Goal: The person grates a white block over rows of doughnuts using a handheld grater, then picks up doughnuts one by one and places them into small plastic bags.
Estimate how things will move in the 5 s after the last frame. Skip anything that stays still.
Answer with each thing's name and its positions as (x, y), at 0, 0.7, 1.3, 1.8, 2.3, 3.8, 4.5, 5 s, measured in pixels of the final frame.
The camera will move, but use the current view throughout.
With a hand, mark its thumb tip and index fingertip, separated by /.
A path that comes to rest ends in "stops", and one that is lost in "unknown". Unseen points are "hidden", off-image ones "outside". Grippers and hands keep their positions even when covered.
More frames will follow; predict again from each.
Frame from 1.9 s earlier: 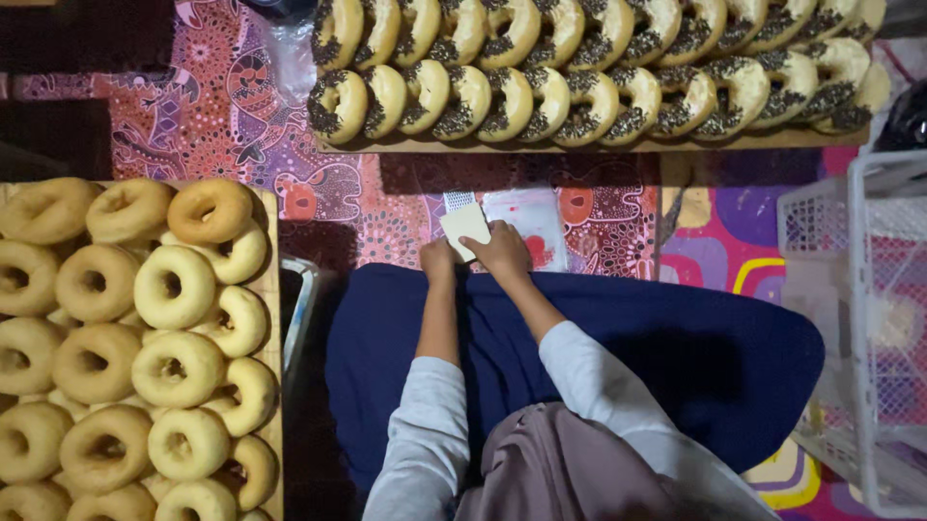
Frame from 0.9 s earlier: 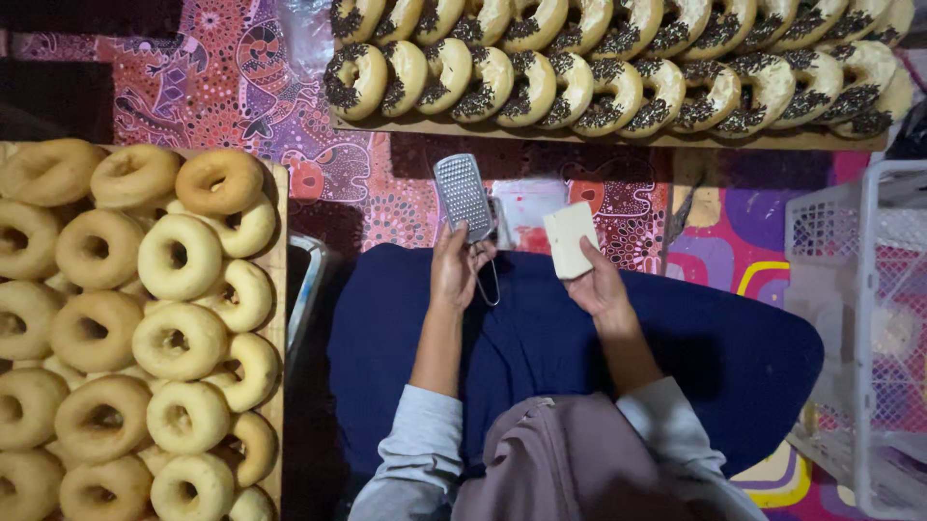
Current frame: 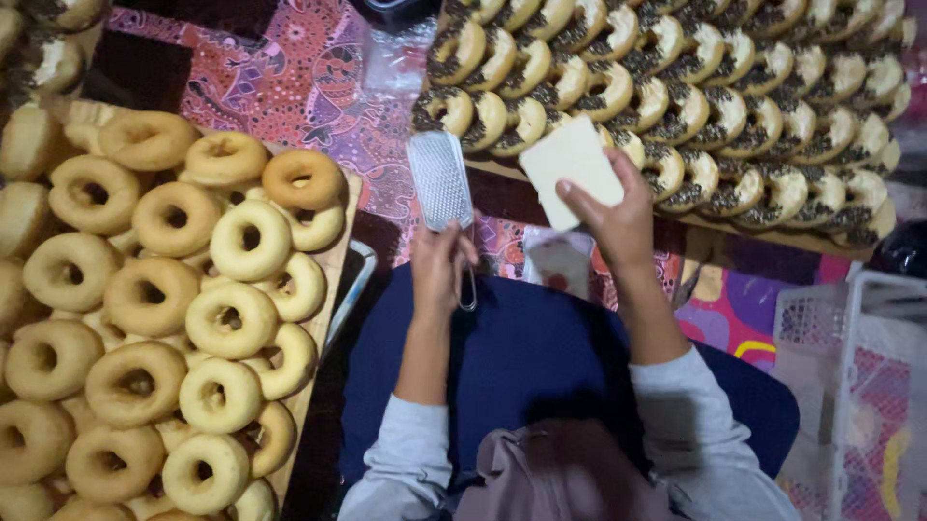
white cheese block: (571, 172) (470, 98) (524, 61) (466, 99) (465, 92) (467, 89) (506, 101) (490, 98)
metal handheld grater: (440, 181) (388, 104) (434, 124) (455, 121) (457, 124) (457, 143) (477, 136) (482, 134)
left hand: (455, 221)/(457, 208) (412, 129)/(421, 131) (446, 166)/(451, 155) (472, 154)/(478, 155) (479, 158)/(480, 158) (477, 176)/(479, 177) (488, 168)/(492, 172) (502, 164)/(501, 164)
right hand: (564, 188)/(586, 161) (469, 102)/(482, 81) (516, 71)/(550, 20) (461, 105)/(469, 49) (459, 98)/(469, 42) (467, 99)/(478, 48) (500, 104)/(514, 49) (487, 100)/(497, 51)

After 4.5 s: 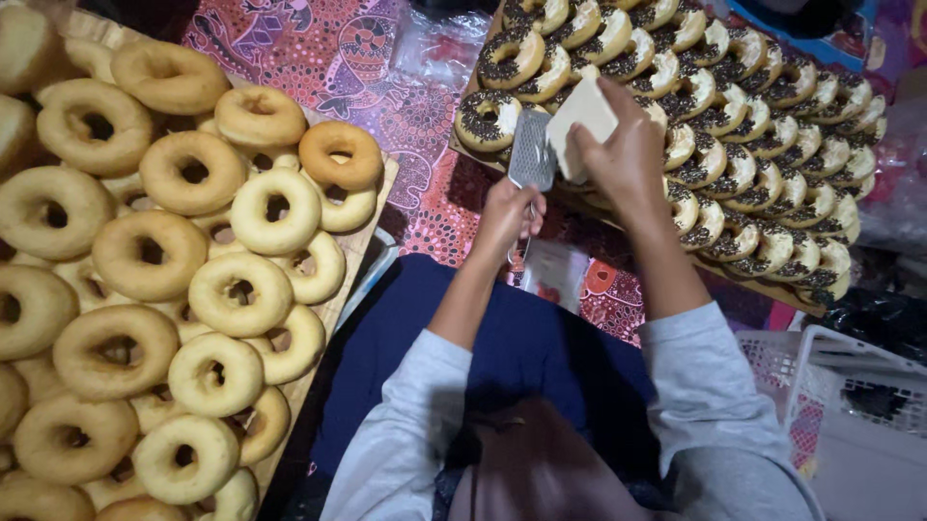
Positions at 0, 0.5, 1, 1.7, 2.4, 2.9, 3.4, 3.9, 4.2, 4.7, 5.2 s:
white cheese block: (582, 127) (556, 117) (560, 108) (606, 147) (585, 129) (641, 116) (665, 116) (641, 120) (634, 120) (614, 128) (657, 124)
metal handheld grater: (532, 151) (532, 148) (532, 225) (571, 158) (561, 192) (547, 188) (598, 152) (589, 170) (587, 167) (587, 172) (597, 228)
left hand: (535, 183)/(537, 189) (545, 181)/(544, 182) (529, 262)/(530, 267) (575, 187)/(574, 200) (560, 226)/(562, 230) (539, 228)/(540, 235) (592, 192)/(596, 196) (589, 205)/(591, 204) (589, 198)/(588, 206) (590, 206)/(587, 209) (588, 260)/(585, 273)
right hand: (578, 129)/(604, 79) (552, 118)/(576, 74) (557, 111)/(580, 67) (602, 146)/(625, 102) (583, 134)/(604, 99) (645, 118)/(673, 67) (650, 136)/(684, 84) (632, 135)/(659, 89) (625, 128)/(651, 82) (608, 139)/(630, 99) (650, 129)/(678, 87)

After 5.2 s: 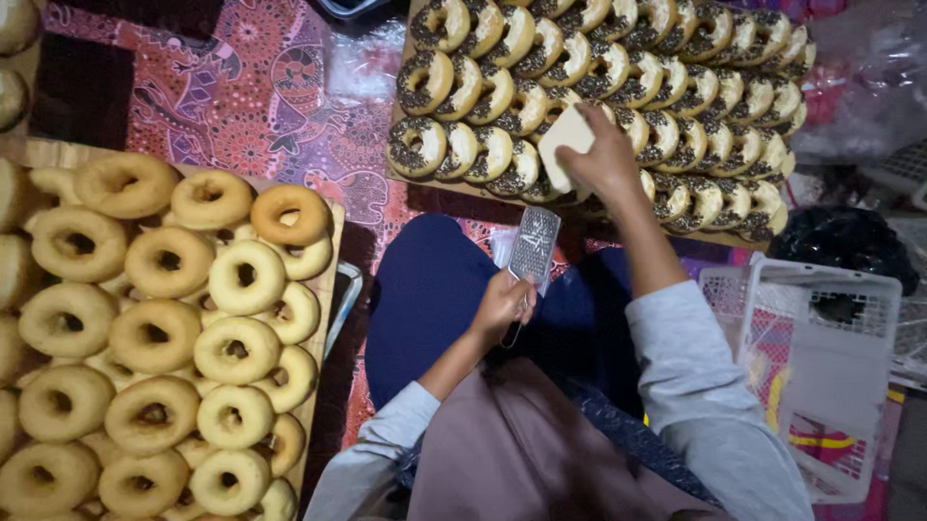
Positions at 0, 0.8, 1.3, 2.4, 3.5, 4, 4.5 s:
white cheese block: (566, 146) (564, 168) (578, 160) (596, 169) (620, 182) (672, 181) (668, 190)
metal handheld grater: (535, 245) (544, 190) (565, 253) (577, 222) (598, 209) (619, 245) (632, 199)
left hand: (531, 277)/(531, 288) (555, 223)/(555, 225) (565, 283)/(566, 283) (580, 252)/(578, 256) (604, 240)/(603, 243) (615, 278)/(615, 282) (639, 229)/(639, 233)
right hand: (559, 154)/(580, 105) (558, 174)/(578, 134) (573, 164)/(594, 120) (593, 176)/(611, 141) (616, 187)/(634, 154) (667, 182)/(691, 143) (662, 194)/(684, 156)

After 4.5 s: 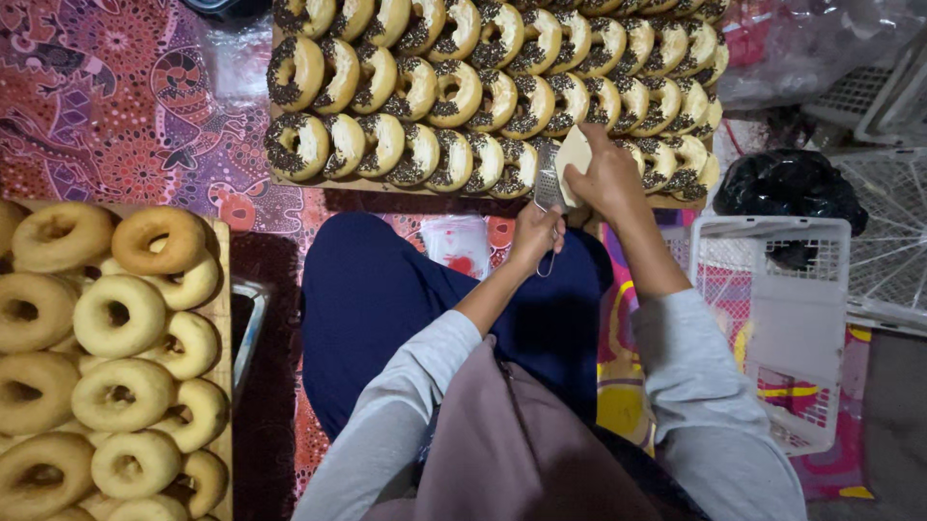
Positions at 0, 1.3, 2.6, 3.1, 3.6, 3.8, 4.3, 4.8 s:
white cheese block: (574, 162) (615, 166) (647, 166) (642, 153) (693, 160) (683, 165) (667, 154) (705, 157)
metal handheld grater: (549, 175) (586, 177) (613, 179) (620, 216) (635, 196) (646, 178) (644, 204) (644, 202)
left hand: (560, 206)/(562, 210) (593, 208)/(595, 216) (621, 211)/(623, 217) (613, 248)/(614, 259) (632, 228)/(631, 243) (650, 209)/(648, 221) (642, 237)/(644, 241) (644, 231)/(644, 249)
right hand: (568, 168)/(585, 124) (610, 170)/(627, 126) (643, 170)/(662, 133) (639, 156)/(658, 124) (689, 161)/(712, 124) (679, 167)/(699, 131) (661, 158)/(680, 128) (702, 156)/(720, 126)

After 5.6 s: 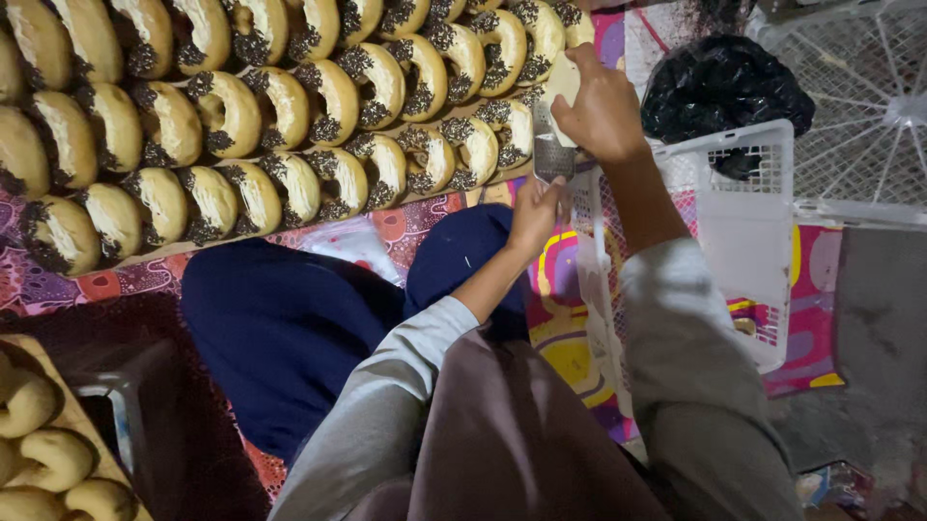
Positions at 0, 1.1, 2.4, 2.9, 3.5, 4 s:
white cheese block: (562, 95) (589, 108) (584, 138) (496, 177) (490, 152) (449, 170)
metal handheld grater: (552, 140) (566, 134) (498, 226) (480, 174) (465, 208) (448, 183)
left hand: (561, 182)/(562, 180) (578, 168)/(577, 187) (495, 267)/(497, 272) (493, 210)/(494, 220) (470, 247)/(474, 255) (465, 219)/(465, 225)
right hand: (558, 98)/(573, 53) (584, 109)/(602, 70) (573, 143)/(598, 88) (490, 182)/(504, 135) (478, 153)/(495, 104) (448, 178)/(457, 133)

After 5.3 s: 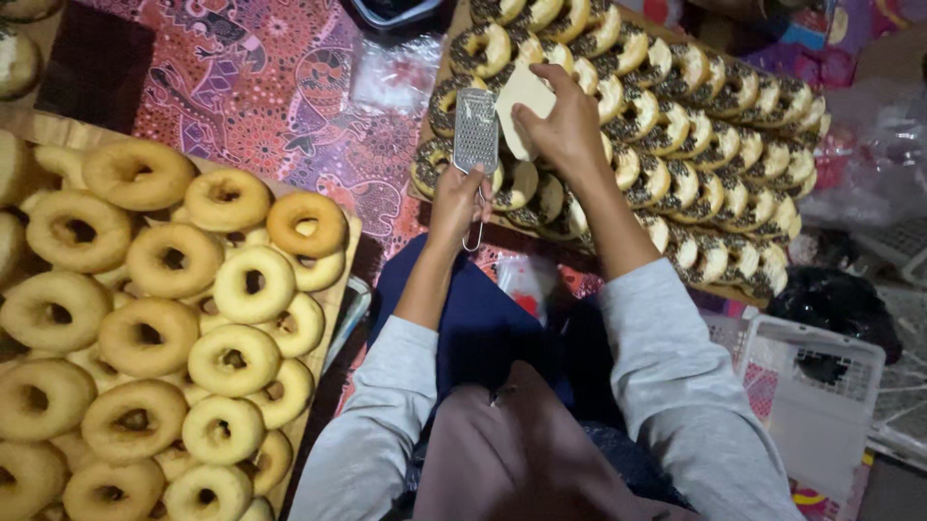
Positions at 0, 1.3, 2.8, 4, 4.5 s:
white cheese block: (524, 107) (509, 85) (555, 104) (586, 120) (571, 130)
metal handheld grater: (475, 130) (465, 150) (516, 136) (545, 150) (550, 145)
left hand: (481, 164)/(486, 176) (470, 182)/(472, 194) (521, 166)/(520, 184) (549, 180)/(548, 193) (560, 179)/(560, 190)
right hand: (513, 105)/(536, 61) (499, 80)/(519, 47) (550, 103)/(566, 72) (584, 117)/(600, 86) (569, 123)/(587, 101)

